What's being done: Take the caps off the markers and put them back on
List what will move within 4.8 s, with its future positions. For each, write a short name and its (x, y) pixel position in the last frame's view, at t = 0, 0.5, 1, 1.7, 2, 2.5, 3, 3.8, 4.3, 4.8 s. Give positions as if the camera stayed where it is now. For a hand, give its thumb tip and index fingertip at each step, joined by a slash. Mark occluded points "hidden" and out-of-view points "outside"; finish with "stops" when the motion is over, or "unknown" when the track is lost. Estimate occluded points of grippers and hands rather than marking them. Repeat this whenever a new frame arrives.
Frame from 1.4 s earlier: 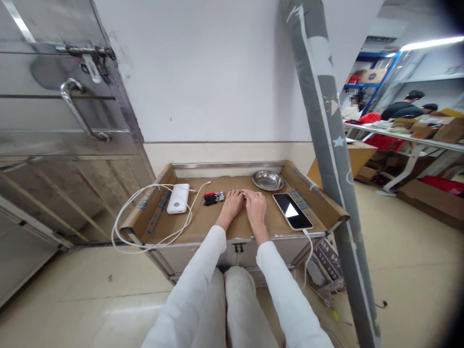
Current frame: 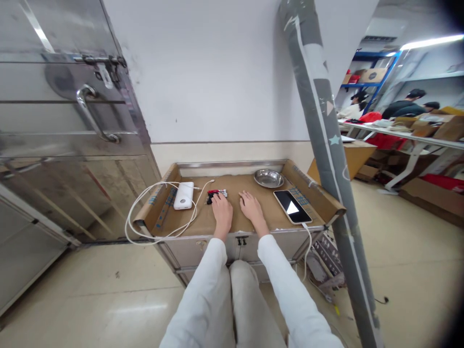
black marker with white barrel: (216, 200) (216, 200) (216, 200) (216, 200) (216, 201) (234, 192) (230, 188) (224, 185) (236, 187) (238, 190)
left hand: (223, 202)/(223, 198) (236, 200)/(238, 200) (236, 201)/(238, 201) (232, 199)/(233, 199) (222, 200)/(221, 197) (237, 193)/(237, 191) (234, 188)/(232, 185) (225, 185)/(226, 183) (231, 189)/(238, 186) (237, 195)/(238, 193)

